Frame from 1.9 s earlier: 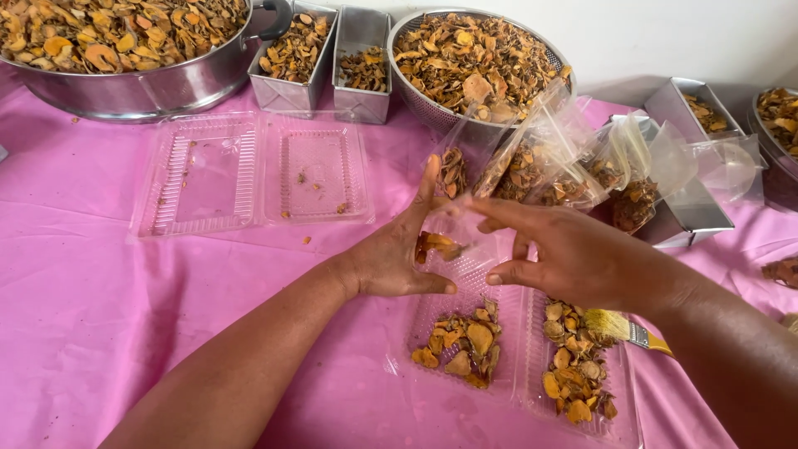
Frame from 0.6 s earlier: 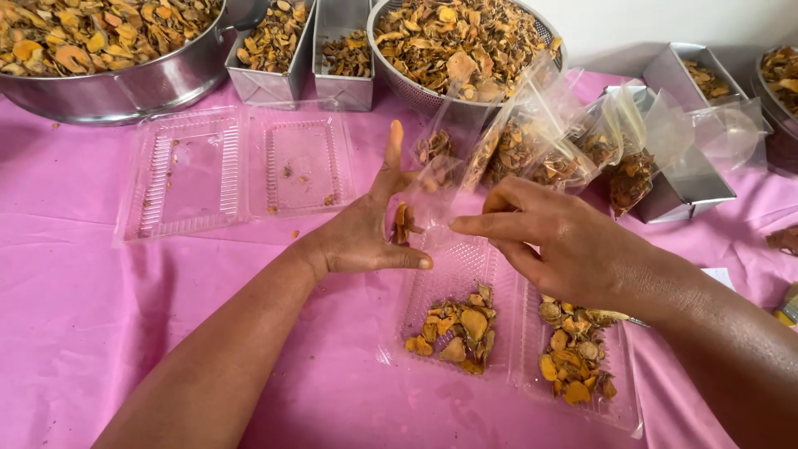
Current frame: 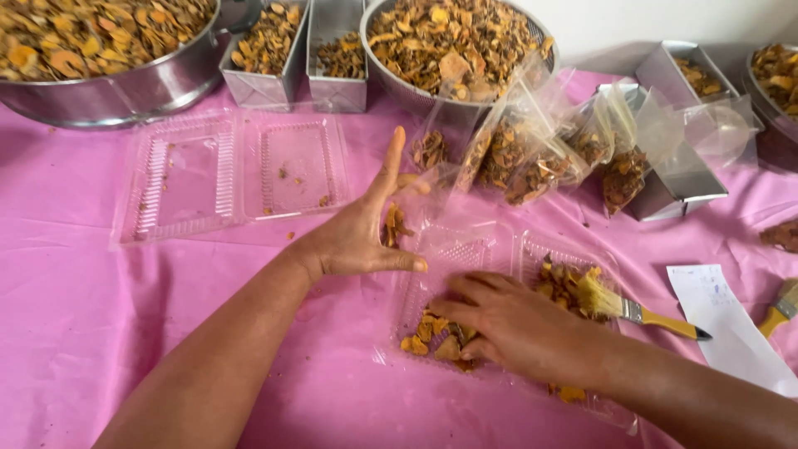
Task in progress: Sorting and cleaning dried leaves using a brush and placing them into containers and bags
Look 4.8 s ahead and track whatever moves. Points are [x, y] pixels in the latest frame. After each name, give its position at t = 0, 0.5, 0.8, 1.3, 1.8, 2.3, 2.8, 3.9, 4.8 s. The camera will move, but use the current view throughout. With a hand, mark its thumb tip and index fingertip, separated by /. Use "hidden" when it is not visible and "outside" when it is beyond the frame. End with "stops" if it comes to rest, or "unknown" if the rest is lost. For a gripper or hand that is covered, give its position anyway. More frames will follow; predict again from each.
handful of dried orange slices: [439, 337] [439, 337] [439, 337] [439, 337] [439, 337] [439, 337] [439, 337] [431, 342] [488, 199]
right hand: [464, 354]/[430, 306] [444, 310]/[438, 302] [490, 268]/[473, 257] [480, 188]/[468, 189] [479, 190]/[466, 194] [462, 210]/[454, 189] [467, 216]/[458, 197] [434, 353]/[422, 343] [499, 206]/[490, 179]

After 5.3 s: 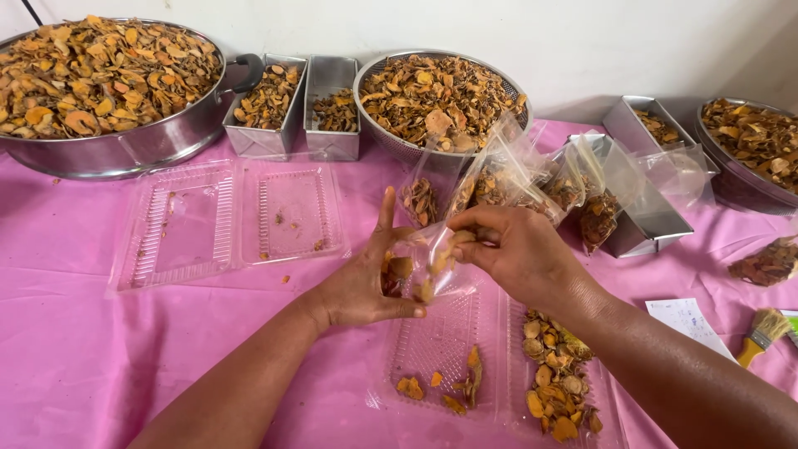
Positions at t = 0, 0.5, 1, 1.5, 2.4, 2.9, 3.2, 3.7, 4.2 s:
small clear zip bag of dried slices: [418, 262] [407, 262] [409, 251] [403, 267] [399, 280] [400, 273] stops
handful of dried orange slices: [441, 256] [402, 274] hidden hidden hidden hidden hidden hidden hidden
left hand: [434, 321]/[391, 192] [435, 319]/[387, 187] [432, 308]/[369, 178] [379, 225]/[392, 196] [397, 252]/[403, 249] [393, 245]/[396, 240] stops
right hand: [451, 253]/[442, 221] [466, 250]/[419, 227] [443, 255]/[414, 213] [448, 254]/[416, 233] [464, 283]/[433, 256] [476, 392]/[443, 382] [494, 404]/[424, 385] [488, 405]/[432, 400] [476, 268]/[466, 244]

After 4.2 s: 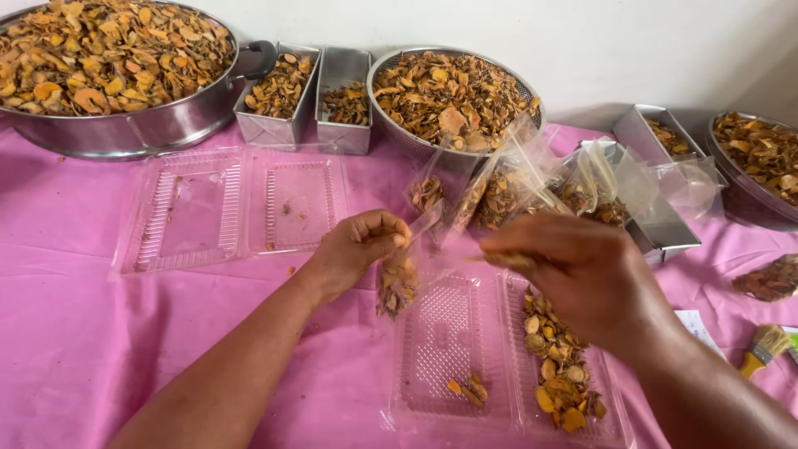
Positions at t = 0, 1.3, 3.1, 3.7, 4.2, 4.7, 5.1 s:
small clear zip bag of dried slices: [405, 268] [406, 273] [408, 266] [411, 259] [410, 258] [411, 254] [412, 238]
left hand: [403, 240]/[407, 238] [399, 243]/[407, 235] [404, 240]/[411, 227] [403, 233]/[407, 223] [401, 232]/[404, 219] [401, 230]/[406, 219] [393, 215]/[401, 211]
right hand: [491, 266]/[482, 242] [479, 407]/[479, 417] unknown

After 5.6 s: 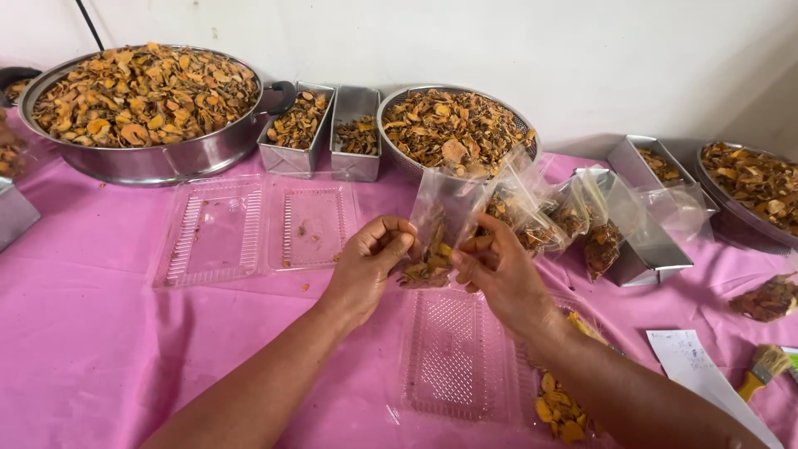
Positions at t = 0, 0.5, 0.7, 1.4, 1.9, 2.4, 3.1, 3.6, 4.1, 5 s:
small clear zip bag of dried slices: [439, 237] [446, 263] [448, 270] [629, 246] [585, 208] [573, 214] stops
clear plastic clamshell tray with dried slices: [509, 362] [509, 362] [509, 362] [509, 362] [509, 362] [505, 359] [502, 365] [485, 367] [450, 354] [436, 359]
yellow paintbrush with black tip: [581, 324] [581, 324] [581, 324] [581, 324] [581, 324] [581, 324] [581, 324] [581, 324] [621, 354] [575, 307]
left hand: [412, 239]/[415, 230] [411, 245]/[415, 235] [430, 256]/[432, 248] [465, 301]/[476, 284] [490, 439]/[517, 406] [513, 433]/[516, 409] outside/[521, 426] outside/[493, 443] [472, 435]/[458, 437] [481, 447]/[462, 434]
right hand: [452, 255]/[476, 218] [455, 271]/[463, 249] [464, 264]/[454, 255] [680, 228]/[679, 200] [625, 185]/[610, 179] [578, 228]/[618, 211] [542, 288]/[539, 264] [579, 300]/[568, 277] [610, 372]/[595, 345] [552, 316]/[545, 312]

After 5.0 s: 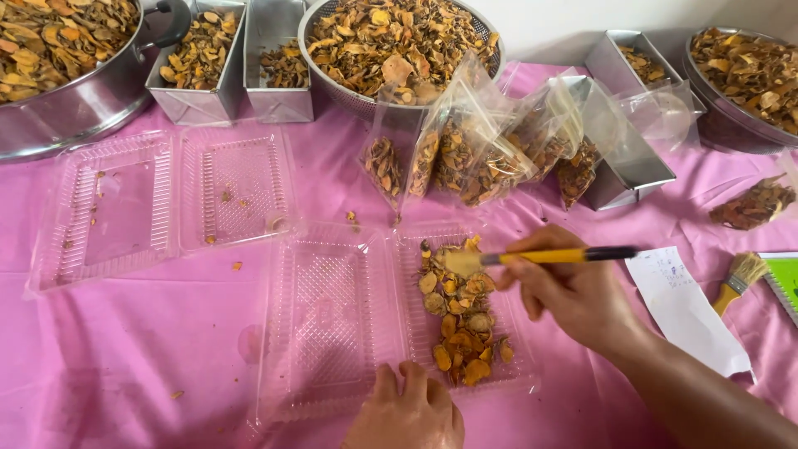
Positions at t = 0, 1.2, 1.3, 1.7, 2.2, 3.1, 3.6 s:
clear plastic clamshell tray with dried slices: [397, 319] [402, 308] [404, 304] [404, 304] [407, 300] stops
yellow paintbrush with black tip: [536, 257] [518, 259] [516, 240] [529, 257] [550, 295] [678, 277] [629, 270]
left hand: [448, 404]/[428, 393] [447, 404]/[433, 395] [441, 405]/[432, 399] [432, 406]/[427, 396] [433, 398]/[431, 395] [426, 266]/[426, 278] [425, 293]/[429, 298]
right hand: [514, 264]/[507, 260] [499, 269]/[500, 274] [491, 248]/[492, 249] [504, 267]/[507, 276] [493, 299]/[494, 304] [563, 255]/[551, 243] [540, 255]/[530, 244]

